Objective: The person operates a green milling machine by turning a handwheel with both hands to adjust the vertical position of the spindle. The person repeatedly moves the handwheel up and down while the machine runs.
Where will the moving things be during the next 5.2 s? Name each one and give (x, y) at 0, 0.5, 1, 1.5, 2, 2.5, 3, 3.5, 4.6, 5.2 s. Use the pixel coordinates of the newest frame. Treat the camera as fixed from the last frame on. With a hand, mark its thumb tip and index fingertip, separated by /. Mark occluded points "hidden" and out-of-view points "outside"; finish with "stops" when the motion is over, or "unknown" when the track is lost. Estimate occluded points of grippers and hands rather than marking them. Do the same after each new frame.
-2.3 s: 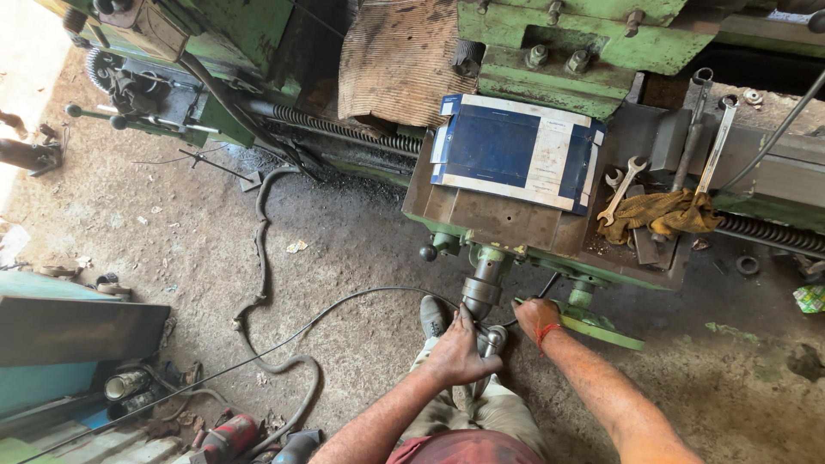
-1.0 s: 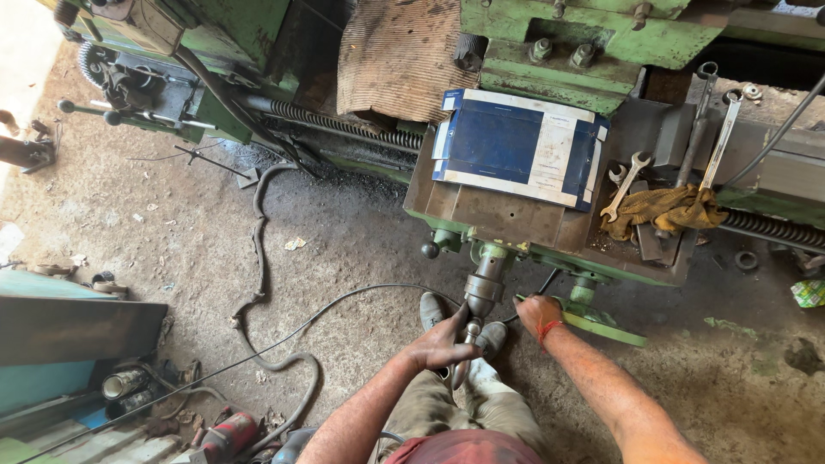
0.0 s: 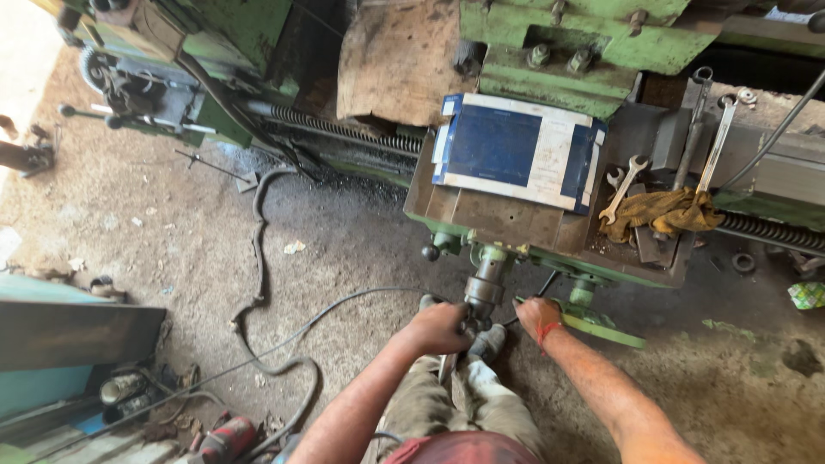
left hand: (464, 341)/(464, 320) (460, 334)/(461, 327) (454, 324)/(456, 323) (471, 330)/(461, 323) (476, 335)/(456, 320) (475, 339)/(456, 317) (475, 338)/(457, 316) (475, 339)/(456, 317) (465, 331)/(458, 317) (465, 327)/(466, 317)

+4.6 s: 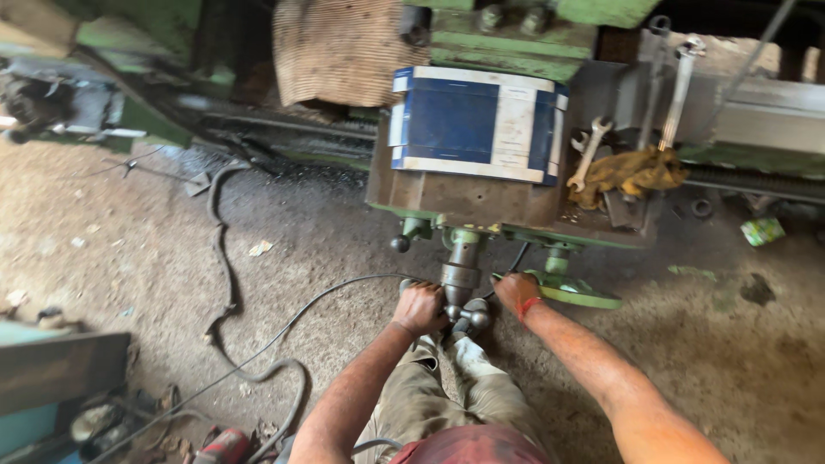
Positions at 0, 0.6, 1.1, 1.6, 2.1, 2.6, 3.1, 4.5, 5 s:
steel ball-crank handwheel: (454, 313) (451, 315) (448, 312) (444, 291) (446, 286) (446, 291) (446, 301) (438, 307) (438, 310)
left hand: (447, 314)/(438, 301) (447, 311)/(446, 300) (447, 312)/(446, 296) (475, 297)/(424, 277) (462, 293)/(438, 290) (458, 296)/(439, 289) (450, 300)/(441, 292) (434, 308)/(420, 288) (430, 309)/(429, 292)
right hand: (491, 282)/(506, 286) (494, 286)/(498, 285) (486, 283)/(499, 287) (476, 269)/(486, 274) (480, 265)/(492, 270) (482, 268)/(489, 271) (487, 277)/(491, 279) (480, 286)/(483, 288) (478, 282)/(484, 283)

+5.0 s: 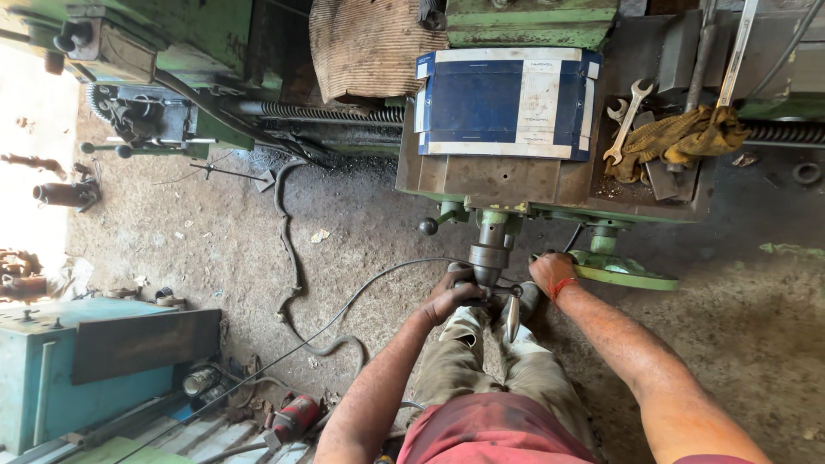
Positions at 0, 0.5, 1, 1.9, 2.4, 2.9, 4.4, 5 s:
left hand: (478, 290)/(479, 273) (475, 290)/(479, 273) (468, 292)/(489, 278) (469, 289)/(494, 277) (465, 269)/(487, 277) (482, 286)/(520, 300) (480, 285)/(528, 307) (478, 287)/(524, 309)

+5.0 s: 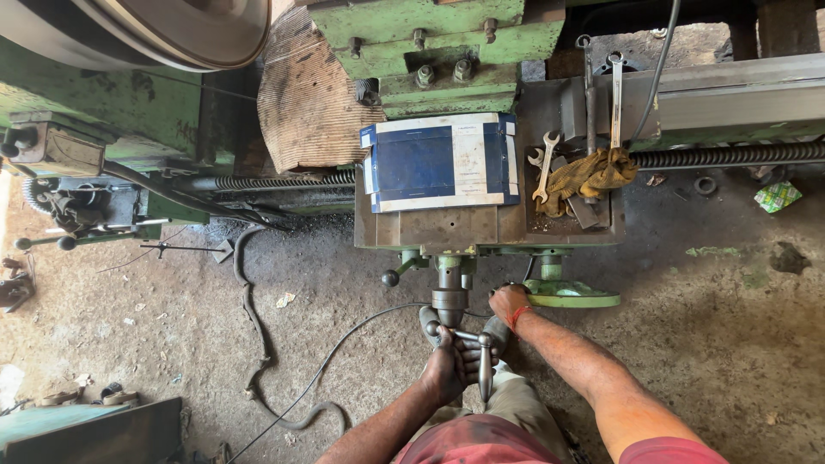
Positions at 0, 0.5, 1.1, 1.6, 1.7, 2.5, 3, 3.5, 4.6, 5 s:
left hand: (440, 327)/(486, 342) (440, 327)/(482, 344) (440, 325)/(475, 342) (470, 339)/(430, 327) (480, 352)/(423, 318) (478, 347)/(445, 318) (474, 351)/(458, 341) (474, 352)/(463, 336) (455, 360)/(466, 335) (452, 358)/(456, 332)

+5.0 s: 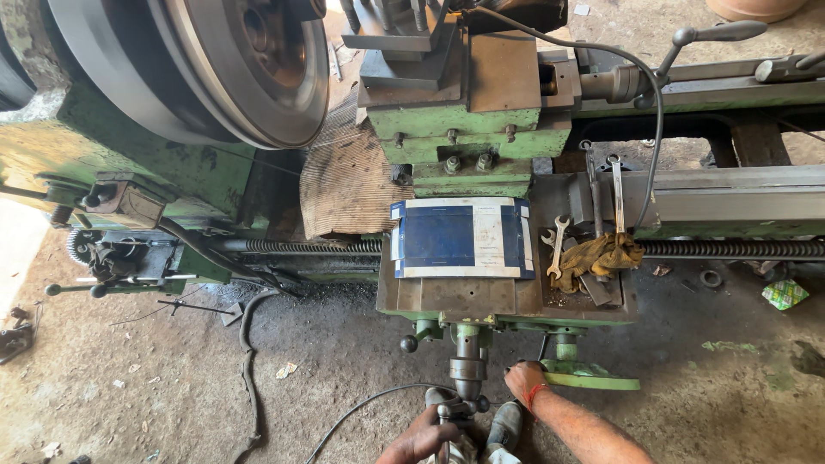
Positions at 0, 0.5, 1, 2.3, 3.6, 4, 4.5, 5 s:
left hand: (454, 434)/(459, 408) (447, 431)/(461, 404) (444, 428)/(455, 408) (472, 420)/(454, 404) (473, 421)/(450, 405) (473, 421)/(451, 404) (461, 415)/(454, 394) (462, 411)/(456, 394)

